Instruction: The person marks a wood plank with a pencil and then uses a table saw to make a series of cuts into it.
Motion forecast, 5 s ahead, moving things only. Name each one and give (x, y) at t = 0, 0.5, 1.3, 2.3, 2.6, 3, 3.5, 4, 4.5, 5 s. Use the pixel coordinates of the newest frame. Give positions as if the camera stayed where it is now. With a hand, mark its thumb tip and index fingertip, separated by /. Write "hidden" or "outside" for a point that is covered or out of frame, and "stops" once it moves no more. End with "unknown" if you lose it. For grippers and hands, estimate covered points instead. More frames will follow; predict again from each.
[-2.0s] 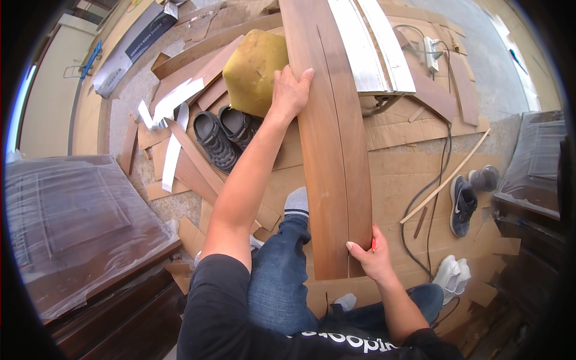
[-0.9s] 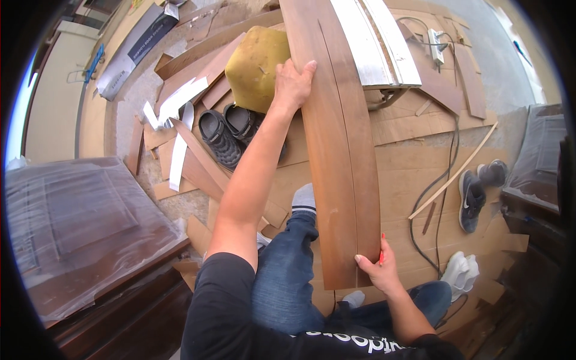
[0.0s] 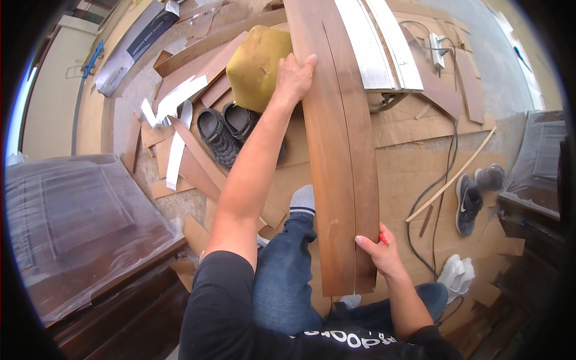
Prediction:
long brown wood plank: (339, 115) (339, 117) (339, 119) (341, 123) (340, 123) (342, 124) (343, 124) (343, 125) (350, 128) (207, 80)
red pencil: (383, 238) (382, 247) (382, 259) (381, 269) (382, 271) (384, 273) (384, 275) (386, 280) (413, 276) (239, 320)
right hand: (359, 238)/(360, 222) (357, 245)/(360, 229) (357, 257)/(360, 244) (358, 269)/(361, 254) (359, 271)/(362, 256) (360, 273)/(363, 257) (361, 274)/(364, 261) (363, 280)/(366, 265) (386, 276)/(381, 256) (222, 332)/(226, 309)

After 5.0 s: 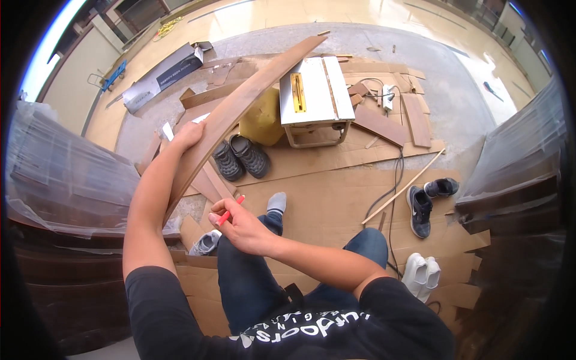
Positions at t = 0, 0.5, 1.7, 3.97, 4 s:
long brown wood plank: (232, 108) (251, 95) (280, 74) (289, 86) (290, 86)
red pencil: (229, 213) hidden hidden (369, 89) (370, 89)
left hand: (204, 124)/(199, 133) (206, 134)/(204, 139) (226, 93)/(232, 94) (220, 101)/(219, 102) (220, 101)/(219, 102)
right hand: (217, 213)/(221, 211) (454, 172)/(453, 177) (356, 69)/(357, 70) (359, 87)/(362, 85) (359, 87)/(362, 85)

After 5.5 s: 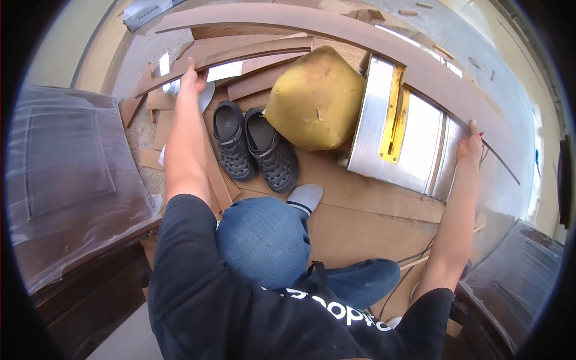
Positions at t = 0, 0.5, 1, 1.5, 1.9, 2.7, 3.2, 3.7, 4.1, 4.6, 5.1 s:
long brown wood plank: (387, 45) (385, 49) (389, 41) (387, 47) (393, 50) (415, 74) (423, 91) (425, 105) (424, 111) stops
red pencil: hidden hidden hidden hidden hidden hidden (483, 214) (458, 222) (455, 220) (457, 219) (455, 227)
narrow wood offcut strip: (220, 58) (223, 58) (232, 50) stops
left hand: (197, 60)/(204, 62) (240, 46)/(242, 43) (303, 13)/(304, 15) (301, 18)/(303, 19) (306, 14)/(306, 16) (391, 55)/(382, 50) (398, 50)/(389, 46) (396, 43)/(391, 40) (387, 41)/(377, 39) (384, 38)/(373, 38) (386, 46)/(379, 41)
right hand: (472, 122)/(470, 120) (470, 119)/(471, 118) (465, 110)/(467, 109) (469, 117)/(469, 116) (468, 125)/(467, 124) (473, 200)/(468, 198) (477, 203)/(488, 201) (452, 207)/(456, 216) (452, 205)/(454, 206) (453, 203)/(454, 208) (451, 211)/(452, 217)

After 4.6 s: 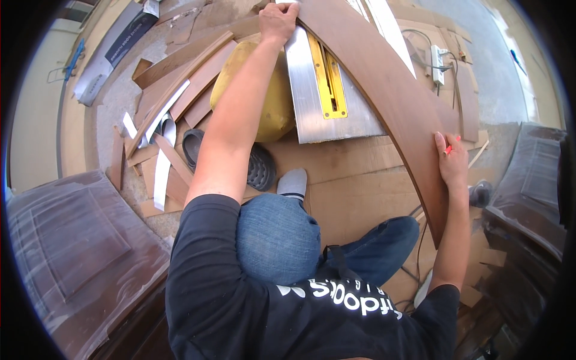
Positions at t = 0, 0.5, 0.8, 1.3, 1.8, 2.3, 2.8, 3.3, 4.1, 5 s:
long brown wood plank: (365, 58) (364, 57) (366, 59) (363, 48) (362, 48) (363, 44) (362, 49) (361, 51) (385, 49) (390, 50)
red pencil: (449, 148) (451, 158) (451, 162) (454, 142) (455, 146) (453, 136) (454, 143) (455, 141) hidden hidden
pair of black clogs: (252, 166) (252, 166) (252, 166) (252, 166) (252, 166) (252, 166) (252, 166) (252, 166) (209, 176) (165, 200)
left hand: (296, 6)/(288, 11) (300, 12)/(292, 11) (305, 20)/(299, 13) (300, 12)/(294, 6) (300, 19)/(293, 13) (298, 12)/(291, 7) (299, 16)/(290, 10) (299, 17)/(292, 10) (218, 149)/(210, 142) (244, 55)/(234, 54)
right hand: (437, 133)/(442, 139) (438, 143)/(443, 148) (439, 146)/(444, 153) (441, 126)/(446, 134) (443, 132)/(448, 140) (441, 121)/(447, 131) (442, 127)/(448, 137) (441, 129)/(446, 136) (447, 123)/(449, 125) (449, 129)/(452, 131)

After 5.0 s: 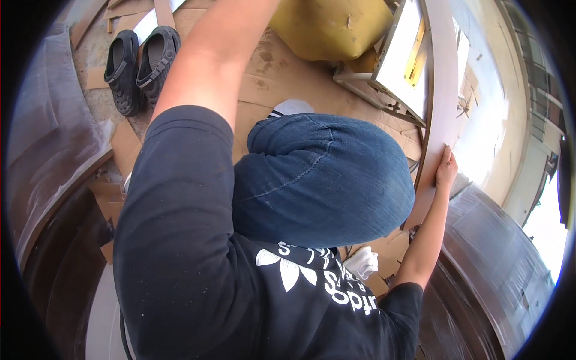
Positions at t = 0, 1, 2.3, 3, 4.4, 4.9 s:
long brown wood plank: (444, 67) (458, 67) (441, 62) (431, 54) stops
red pencil: hidden hidden (446, 168) (441, 162) (445, 150) (443, 155)
left hand: outside (334, 95)/(313, 94) (367, 97)/(370, 96) outside outside outside
right hand: (449, 148)/(444, 150) (454, 161)/(445, 163) (446, 153)/(441, 155) (442, 145)/(436, 150) (446, 135)/(440, 144) (443, 140)/(437, 146)

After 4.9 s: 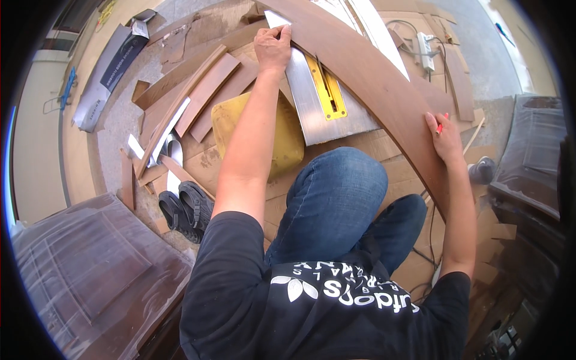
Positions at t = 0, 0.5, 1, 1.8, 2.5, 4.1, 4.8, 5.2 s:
long brown wood plank: (348, 56) (350, 49) (350, 47) (354, 57) (346, 44) (341, 40) stops
red pencil: (441, 127) (438, 114) (438, 114) (441, 132) (440, 106) (440, 96) stops
left hand: (289, 29)/(286, 28) (289, 26)/(284, 20) (292, 25)/(284, 18) (296, 35)/(289, 29) (289, 24)/(282, 19) (285, 26)/(278, 24) stops
right hand: (428, 115)/(432, 121) (426, 102)/(431, 110) (425, 102)/(432, 112) (428, 120)/(432, 124) (426, 93)/(433, 102) (426, 84)/(429, 88) stops

